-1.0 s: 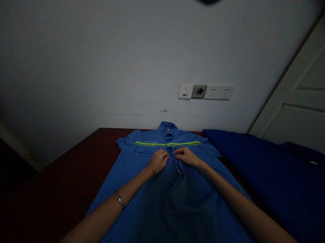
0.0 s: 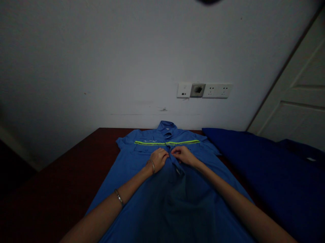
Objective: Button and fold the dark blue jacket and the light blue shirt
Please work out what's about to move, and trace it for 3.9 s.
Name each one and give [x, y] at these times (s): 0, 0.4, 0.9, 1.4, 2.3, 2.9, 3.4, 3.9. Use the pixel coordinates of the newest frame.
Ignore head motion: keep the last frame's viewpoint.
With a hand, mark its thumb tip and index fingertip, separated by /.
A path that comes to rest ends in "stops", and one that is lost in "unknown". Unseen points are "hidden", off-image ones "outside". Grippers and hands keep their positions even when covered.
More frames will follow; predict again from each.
light blue shirt with yellow stripe: [170, 175] [170, 175] [170, 176] [169, 175] [170, 174] [169, 175] [169, 176] [170, 182]
left hand: [169, 155]/[169, 158] [167, 157]/[169, 158] [168, 157]/[167, 160] [166, 158]/[167, 161] [167, 157]/[169, 155] [167, 157]/[169, 153] [165, 167]/[168, 166] [165, 177]/[167, 177]
right hand: [172, 156]/[170, 155] [173, 157]/[171, 157] [172, 158]/[171, 158] [171, 158]/[171, 158] [171, 155]/[171, 155] [172, 152]/[171, 150] [174, 178]/[170, 176] [178, 178]/[174, 175]

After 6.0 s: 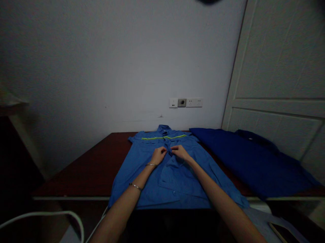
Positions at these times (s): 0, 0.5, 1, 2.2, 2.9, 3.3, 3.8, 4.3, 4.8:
left hand: [166, 152]/[168, 152] [167, 152]/[168, 152] [167, 152]/[168, 152] [166, 150]/[166, 150] [166, 153]/[167, 150] [167, 153]/[168, 152] [166, 153]/[168, 152] [162, 148]/[163, 149] [163, 167]/[166, 168]
right hand: [172, 152]/[169, 150] [172, 152]/[168, 151] [171, 149]/[168, 154] [168, 153]/[167, 152] [168, 153]/[167, 152] [169, 152]/[168, 153] [170, 151]/[171, 153] [168, 157]/[166, 155] [180, 163]/[177, 162]

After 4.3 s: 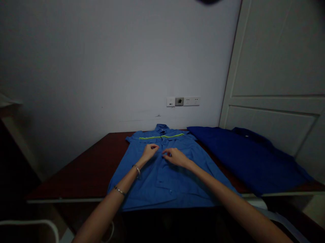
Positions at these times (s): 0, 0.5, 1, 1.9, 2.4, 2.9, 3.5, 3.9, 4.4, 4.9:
left hand: [159, 148]/[161, 149] [160, 167]/[163, 168] [166, 170]/[166, 170] [164, 163]/[166, 161] [165, 162]/[166, 158] [165, 163]/[166, 160] [164, 163]/[165, 162] [163, 162]/[164, 163] [163, 160]/[164, 159] [164, 160]/[165, 163]
right hand: [166, 156]/[164, 155] [177, 162]/[174, 161] [180, 162]/[173, 155] [173, 159]/[168, 155] [172, 159]/[167, 155] [170, 159]/[166, 156] [170, 161]/[167, 158] [170, 160]/[165, 157] [170, 159]/[165, 156] [170, 159]/[164, 155]

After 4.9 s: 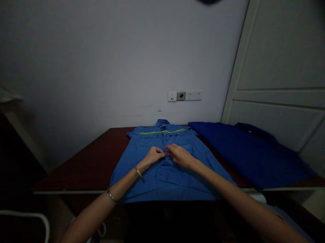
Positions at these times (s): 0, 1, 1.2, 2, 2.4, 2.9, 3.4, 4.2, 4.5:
left hand: [165, 155]/[165, 157] [168, 155]/[167, 152] [167, 155]/[166, 154] [168, 156]/[168, 155] [166, 155]/[167, 156] [165, 157]/[165, 157] [169, 155]/[169, 154] [168, 158]/[167, 155] [161, 153]/[161, 152]
right hand: [170, 154]/[165, 149] [170, 151]/[165, 147] [169, 151]/[166, 150] [168, 153]/[168, 152] [167, 152]/[167, 152] [169, 152]/[168, 152] [169, 151]/[168, 151] [168, 152]/[167, 154] [167, 158]/[166, 156]

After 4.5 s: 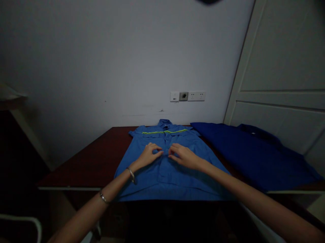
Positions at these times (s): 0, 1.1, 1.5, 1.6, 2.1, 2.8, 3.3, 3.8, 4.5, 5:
left hand: [163, 153]/[163, 152] [167, 175]/[168, 176] [172, 175]/[171, 177] [172, 174]/[171, 177] [171, 181]/[172, 180] [176, 189]/[175, 186] [170, 169]/[173, 163] [171, 167]/[172, 162] [171, 169]/[171, 149] [171, 170]/[174, 161]
right hand: [170, 158]/[169, 156] [183, 155]/[182, 154] [185, 155]/[184, 155] [185, 155]/[185, 155] [187, 156]/[186, 155] [185, 158]/[184, 157] [182, 156]/[178, 155] [177, 161]/[173, 160] [177, 163]/[172, 163] [178, 164]/[173, 165]

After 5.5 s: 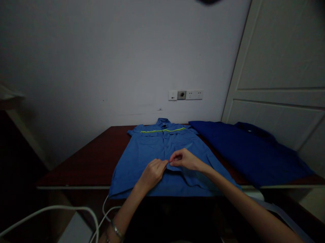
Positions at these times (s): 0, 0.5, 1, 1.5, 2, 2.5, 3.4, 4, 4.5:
left hand: [165, 166]/[169, 162] [164, 166]/[168, 164] [171, 175]/[171, 167] [170, 164]/[172, 164] [170, 163]/[172, 163] [169, 163]/[171, 161] [169, 166]/[171, 165] [133, 111]/[138, 114] [126, 138]/[124, 140]
right hand: [170, 165]/[170, 164] [170, 165]/[170, 165] [174, 165]/[172, 166] [171, 161]/[171, 161] [171, 161]/[166, 158] [172, 159]/[164, 154] [170, 162]/[166, 154] [190, 141]/[190, 138] [203, 148]/[206, 149]

